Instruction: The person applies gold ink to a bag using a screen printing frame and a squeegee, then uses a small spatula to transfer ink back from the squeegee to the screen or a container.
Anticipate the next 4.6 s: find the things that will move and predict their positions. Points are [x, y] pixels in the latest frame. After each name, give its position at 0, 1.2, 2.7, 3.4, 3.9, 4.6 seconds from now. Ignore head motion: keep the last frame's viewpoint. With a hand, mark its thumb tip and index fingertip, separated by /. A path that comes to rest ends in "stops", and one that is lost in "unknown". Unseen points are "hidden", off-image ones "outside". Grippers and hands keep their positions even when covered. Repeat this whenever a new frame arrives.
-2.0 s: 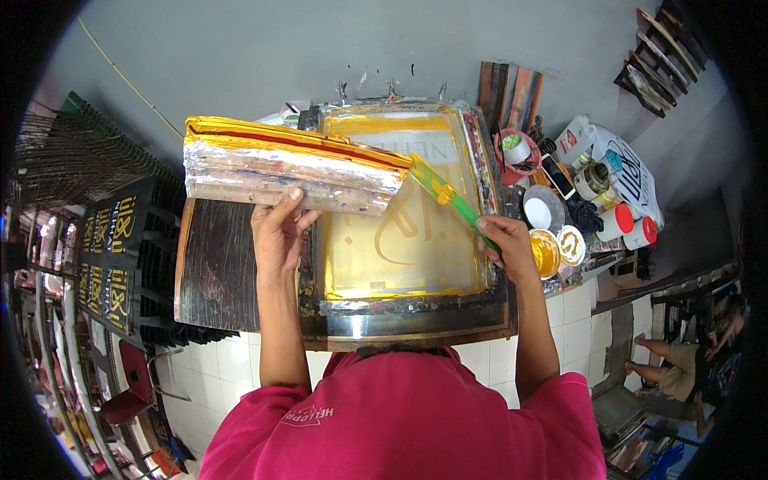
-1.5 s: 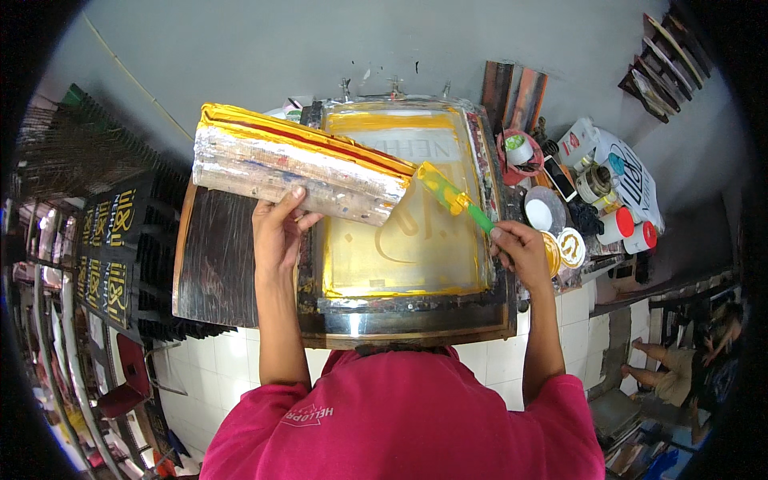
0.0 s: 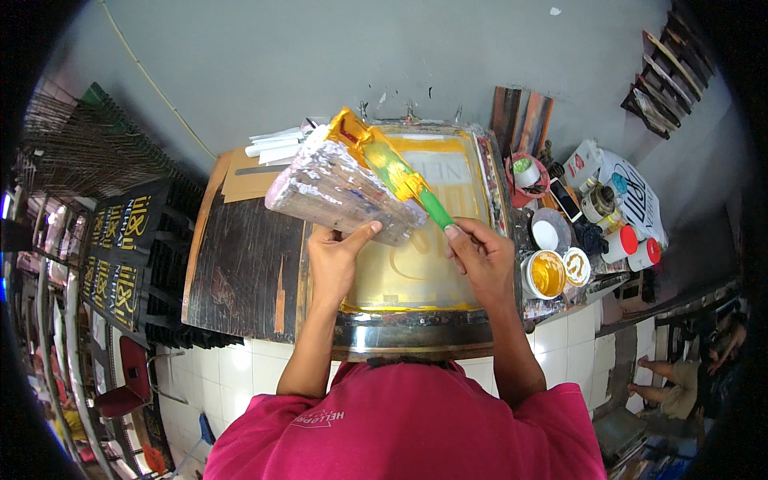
wooden squeegee with ink-stained blade: [342, 186] [321, 195] [343, 236] [351, 202] [350, 179] [366, 207]
green plastic spatula: [414, 190] [424, 211] [436, 207] [425, 242] [446, 178] [433, 220]
left hand: [377, 224]/[367, 213] [352, 215]/[338, 199] [343, 215]/[346, 195] [356, 194]/[355, 173] [327, 177]/[332, 164] [339, 191]/[359, 180]
right hand: [450, 233]/[445, 227] [437, 247]/[427, 253] [464, 229]/[461, 242] [472, 262]/[464, 279] [468, 233]/[469, 214] [457, 248]/[459, 236]

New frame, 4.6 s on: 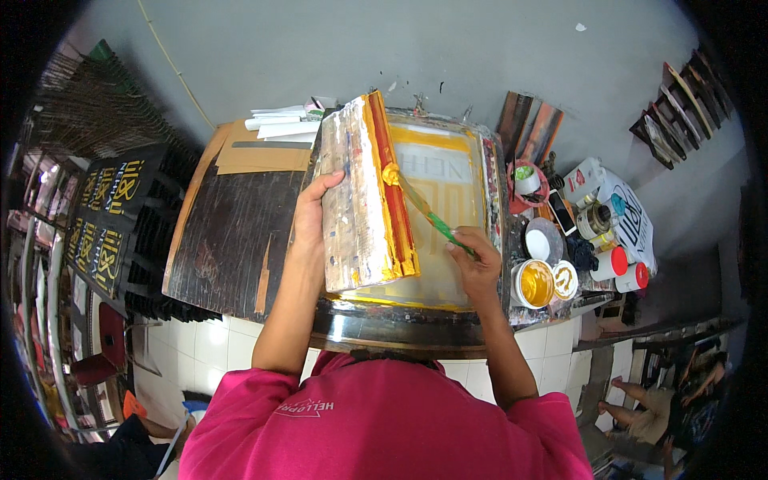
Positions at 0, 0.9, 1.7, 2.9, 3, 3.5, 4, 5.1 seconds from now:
wooden squeegee with ink-stained blade: [364, 194] [270, 221] [234, 239] [235, 260] [256, 251] [317, 214] [301, 223] [290, 225]
green plastic spatula: [430, 216] [467, 170] [372, 151] [373, 266] [375, 239] [389, 247] [502, 150] [500, 129]
left hand: [338, 175]/[360, 166] [236, 213]/[259, 194] [198, 239]/[216, 214] [206, 260]/[217, 237] [222, 250]/[235, 230] [283, 203]/[308, 186] [266, 217]/[285, 195] [267, 219]/[274, 196]
right hand: [451, 247]/[454, 235] [465, 193]/[475, 190] [388, 171]/[392, 169] [414, 280]/[407, 283] [413, 275]/[400, 266] [417, 278]/[410, 255] [532, 168]/[525, 158] [523, 111]/[522, 109]

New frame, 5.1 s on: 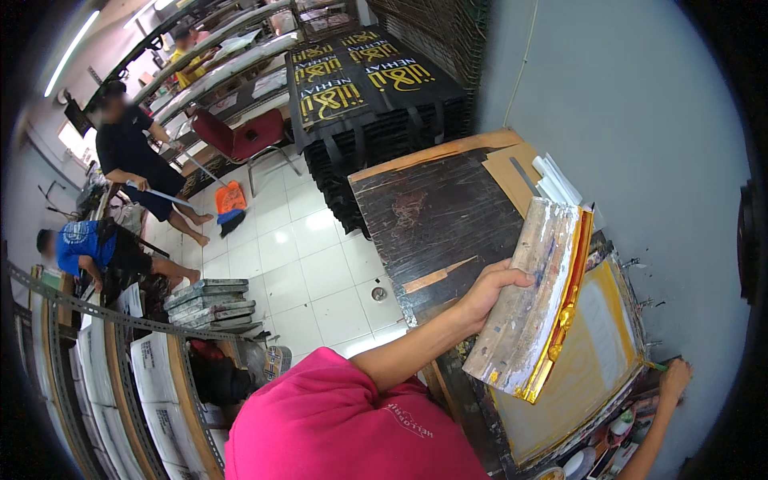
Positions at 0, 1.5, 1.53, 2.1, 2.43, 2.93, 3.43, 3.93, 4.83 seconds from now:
wooden squeegee with ink-stained blade: [534, 300] [504, 283] [505, 284] [506, 287] [512, 282] [504, 271] [496, 273] [553, 317] [544, 301]
green plastic spatula: [652, 365] [556, 436] [553, 438] [539, 457] [521, 458] [504, 417] [498, 392] [570, 375] [538, 471]
left hand: [530, 280]/[543, 266] [500, 248]/[519, 249] [501, 249]/[520, 250] [504, 251]/[524, 254] [511, 245]/[530, 249] [502, 235]/[523, 234] [490, 240]/[509, 236] [549, 284]/[562, 286] [548, 264]/[562, 267]
right hand: [673, 371]/[674, 368] [588, 429]/[591, 425] [585, 432]/[589, 428] [568, 465]/[572, 466] outside/[542, 478] [527, 449]/[523, 443] [520, 421]/[513, 434] [538, 417]/[557, 399] outside

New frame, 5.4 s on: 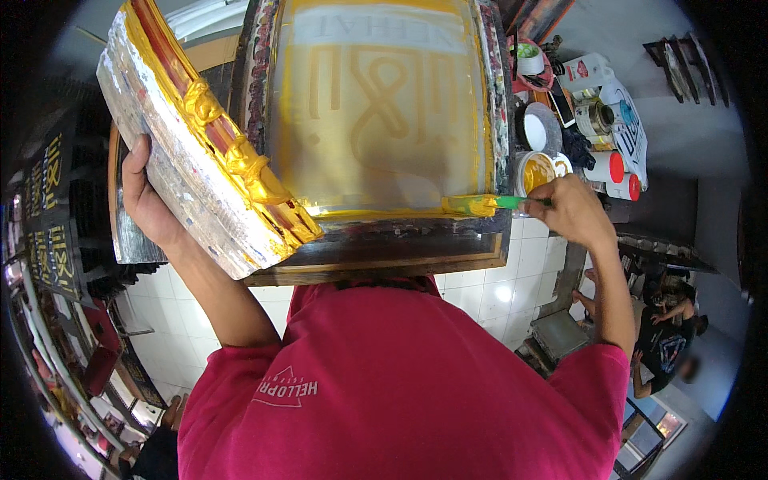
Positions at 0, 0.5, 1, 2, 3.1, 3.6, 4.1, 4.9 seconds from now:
wooden squeegee with ink-stained blade: [198, 146] [187, 146] [186, 148] [298, 89] [174, 151] [135, 170] [175, 136] [349, 71]
green plastic spatula: [492, 204] [419, 207] [358, 203] [405, 139] [405, 22] [306, 17] [334, 21] [476, 136]
left hand: [139, 151]/[160, 106] [129, 147]/[142, 108] [126, 152]/[141, 113] [242, 86]/[275, 52] [127, 167]/[146, 121] [98, 190]/[109, 147] [132, 152]/[152, 113] [305, 50]/[334, 32]
right hand: [529, 208]/[537, 202] [463, 213]/[478, 211] [403, 204]/[418, 204] [429, 184]/[435, 164] [395, 44]/[397, 46] [291, 35]/[298, 32] [339, 34]/[335, 36] [499, 157]/[502, 139]

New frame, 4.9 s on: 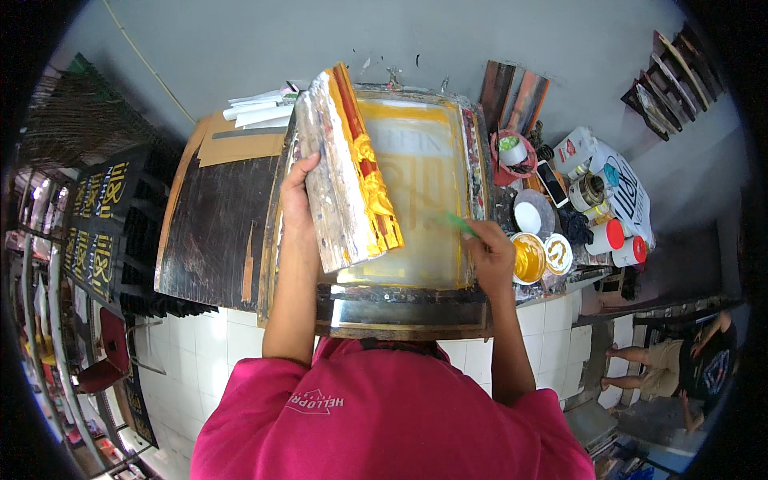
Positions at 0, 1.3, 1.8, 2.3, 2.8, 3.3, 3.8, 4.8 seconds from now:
wooden squeegee with ink-stained blade: [344, 172] [351, 143] [363, 152] [301, 157] [362, 165] [487, 209] [458, 183] [410, 181]
green plastic spatula: [449, 220] [431, 190] [462, 163] [558, 278] [543, 290] [556, 271] [491, 236] [447, 220]
left hand: [315, 156]/[336, 143] [373, 197]/[353, 170] [367, 206]/[353, 183] [294, 182]/[277, 161] [349, 174]/[341, 155] [473, 187]/[475, 176] [434, 161]/[451, 157] [385, 164]/[406, 162]
right hand: [470, 236]/[472, 220] [454, 236]/[442, 239] [491, 224]/[472, 224] [557, 307]/[558, 303] [543, 317]/[545, 310] [540, 309]/[546, 296] [482, 262]/[499, 248] [463, 231]/[439, 237]

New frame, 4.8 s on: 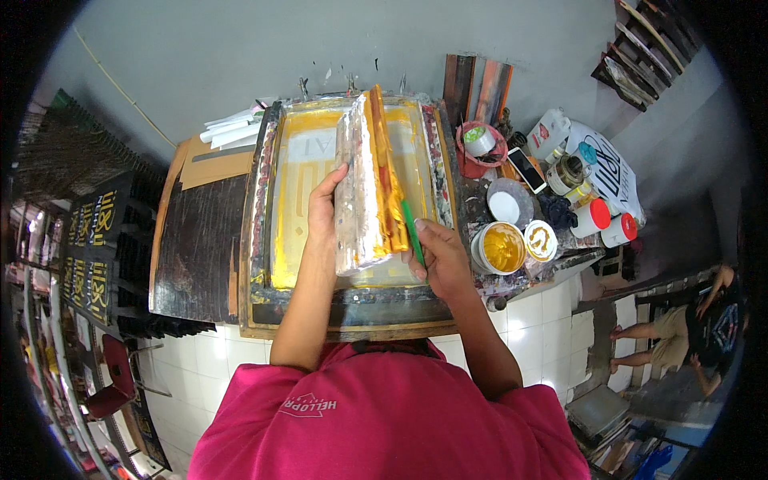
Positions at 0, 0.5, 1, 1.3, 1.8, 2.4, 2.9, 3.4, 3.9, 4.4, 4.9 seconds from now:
wooden squeegee with ink-stained blade: [367, 182] [327, 143] [331, 129] [340, 127] [340, 143] [288, 154] [327, 195] [332, 229] [304, 204] [309, 209] [303, 233]
green plastic spatula: [406, 216] [446, 238] [430, 228] [430, 191] [475, 119] [524, 273] [526, 270] [455, 219] [386, 220] [423, 195] [417, 179]
left hand: [340, 168]/[362, 164] [307, 150]/[303, 130] [327, 160]/[313, 129] [339, 169]/[319, 134] [329, 186]/[312, 151] [295, 174]/[279, 139] [330, 191]/[332, 172] [314, 215]/[331, 198] [299, 191]/[305, 174] [310, 194]/[308, 175] [307, 221]/[304, 200]
right hand: [422, 225]/[400, 234] [481, 269]/[475, 273] [461, 256]/[456, 264] [464, 224]/[456, 234] [509, 167]/[493, 174] [538, 303]/[542, 294] [532, 303]/[533, 301] [475, 250]/[464, 256] [425, 250]/[415, 265] [458, 232]/[450, 250] [448, 195]/[451, 213]

